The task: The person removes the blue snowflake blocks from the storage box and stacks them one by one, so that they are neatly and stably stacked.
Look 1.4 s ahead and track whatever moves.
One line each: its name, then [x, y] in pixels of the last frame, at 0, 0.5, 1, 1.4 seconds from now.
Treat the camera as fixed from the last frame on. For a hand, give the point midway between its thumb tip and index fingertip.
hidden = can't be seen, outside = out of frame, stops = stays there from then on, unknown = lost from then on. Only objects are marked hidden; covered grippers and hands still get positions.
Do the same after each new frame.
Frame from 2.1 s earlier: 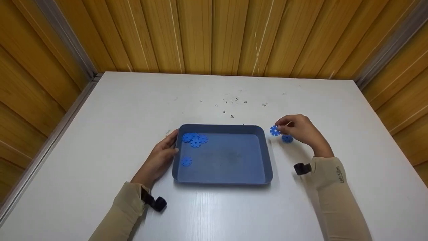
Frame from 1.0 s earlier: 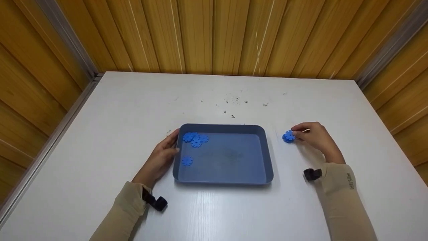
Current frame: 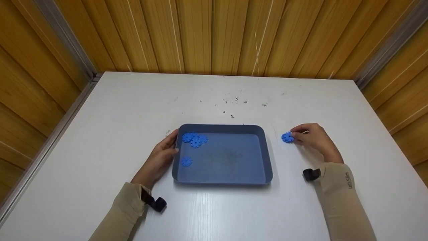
right hand: [295, 136] [295, 134] [291, 124] [274, 118]

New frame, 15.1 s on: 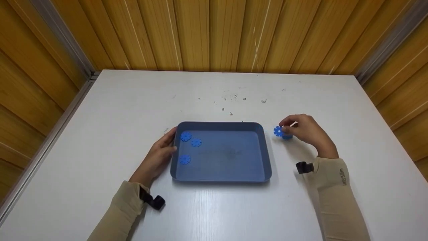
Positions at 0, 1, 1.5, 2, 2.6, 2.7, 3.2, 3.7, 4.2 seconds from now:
blue snowflake block: [279, 131] [288, 133] stops
right hand: [286, 130] [295, 131] [296, 131] [296, 132] [296, 133] [296, 133] [296, 133] [295, 132] [285, 124]

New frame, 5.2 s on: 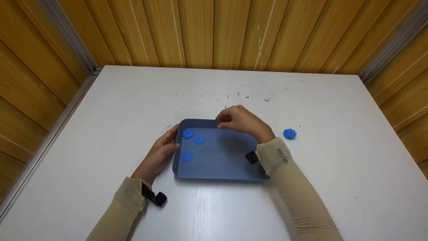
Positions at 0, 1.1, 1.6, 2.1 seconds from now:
blue snowflake block: [199, 140] [199, 141] [204, 144] [211, 143]

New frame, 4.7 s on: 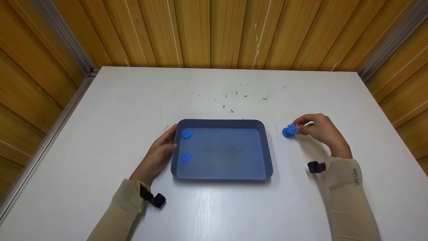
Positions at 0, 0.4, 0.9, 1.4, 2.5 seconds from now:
right hand: [300, 129] [300, 130] [299, 130] [299, 130] [270, 119]

